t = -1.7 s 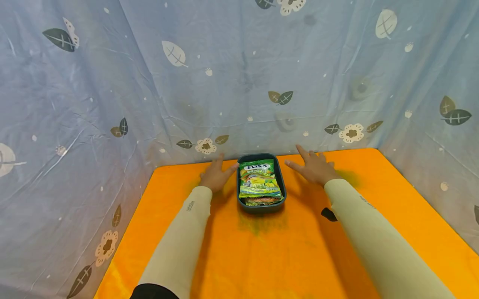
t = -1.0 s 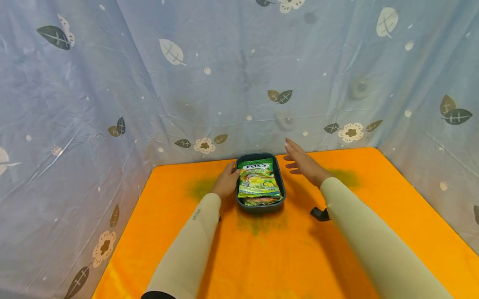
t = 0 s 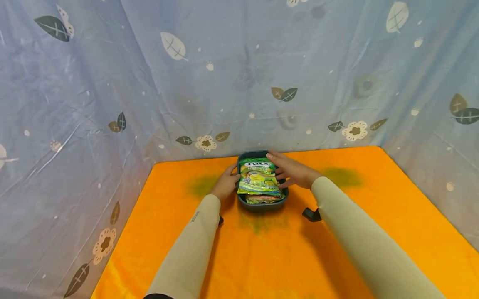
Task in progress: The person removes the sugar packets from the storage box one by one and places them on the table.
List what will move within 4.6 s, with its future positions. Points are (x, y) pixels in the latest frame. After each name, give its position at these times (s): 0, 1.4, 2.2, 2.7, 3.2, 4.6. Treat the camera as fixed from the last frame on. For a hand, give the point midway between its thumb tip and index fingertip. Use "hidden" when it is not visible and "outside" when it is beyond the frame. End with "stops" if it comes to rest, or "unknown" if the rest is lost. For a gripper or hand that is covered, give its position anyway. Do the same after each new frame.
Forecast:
green Fox's candy packet: (259, 177) (258, 173) (259, 169) (261, 168) (263, 166) (299, 159)
right hand: (270, 154) (261, 168) (263, 166) (265, 163) (269, 160) (307, 153)

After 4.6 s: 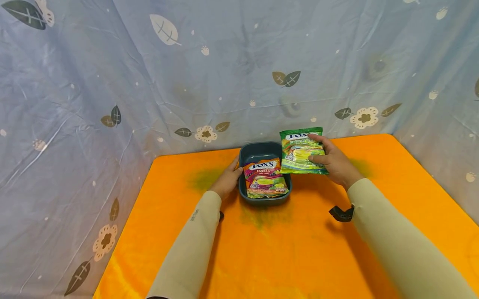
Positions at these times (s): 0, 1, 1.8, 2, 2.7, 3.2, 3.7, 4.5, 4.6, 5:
green Fox's candy packet: (303, 151) (312, 159) stops
right hand: (311, 145) (319, 152) (318, 153) (321, 154) (333, 154) (342, 153) (341, 147) (315, 143) (313, 142) (300, 143)

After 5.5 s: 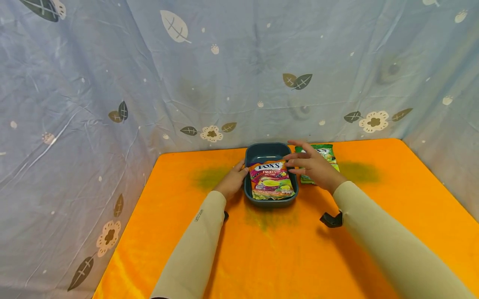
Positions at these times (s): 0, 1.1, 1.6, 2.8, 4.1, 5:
orange and pink Fox's Fruits candy packet: (271, 180) (271, 182) (270, 179) (268, 177) (268, 175) (272, 170)
right hand: (291, 150) (271, 165) (276, 164) (268, 173) (269, 170) (274, 162)

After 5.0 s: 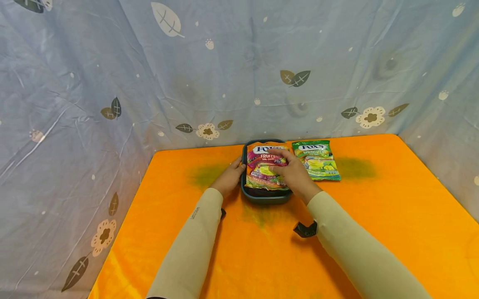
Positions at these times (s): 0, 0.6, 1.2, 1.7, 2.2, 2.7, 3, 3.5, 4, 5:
orange and pink Fox's Fruits candy packet: (268, 166) (281, 160) (307, 155) (329, 153) (348, 158) (361, 159) stops
right hand: (270, 158) (286, 151) (310, 145) (333, 143) (352, 148) (365, 147) (363, 149) (361, 151) (368, 151) (387, 152)

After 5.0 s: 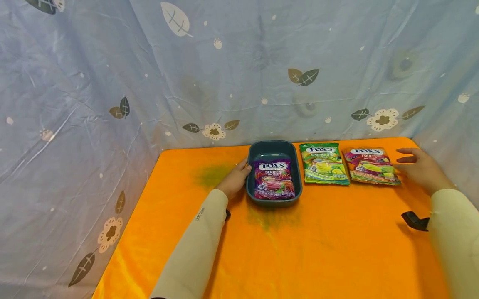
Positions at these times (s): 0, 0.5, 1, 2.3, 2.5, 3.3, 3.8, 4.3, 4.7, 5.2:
right hand: (399, 156) (393, 149) (371, 143) (313, 140) (304, 142) (276, 160) (272, 164) (269, 167) (264, 171) (262, 175)

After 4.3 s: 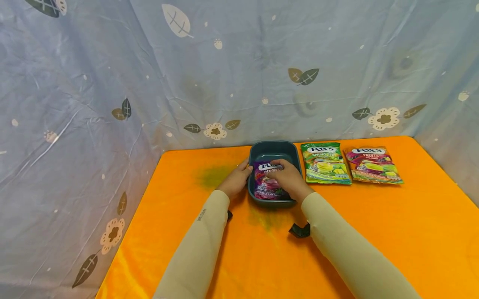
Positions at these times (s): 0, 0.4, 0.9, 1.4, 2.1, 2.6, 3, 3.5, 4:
purple Fox's Berries candy packet: (272, 180) (271, 180) (270, 181) (270, 177) (270, 171) (272, 167) (271, 168) (285, 166) (302, 166)
right hand: (270, 167) (265, 172) (263, 176) (265, 171) (267, 165) (271, 161) (271, 162) (286, 159) (304, 157)

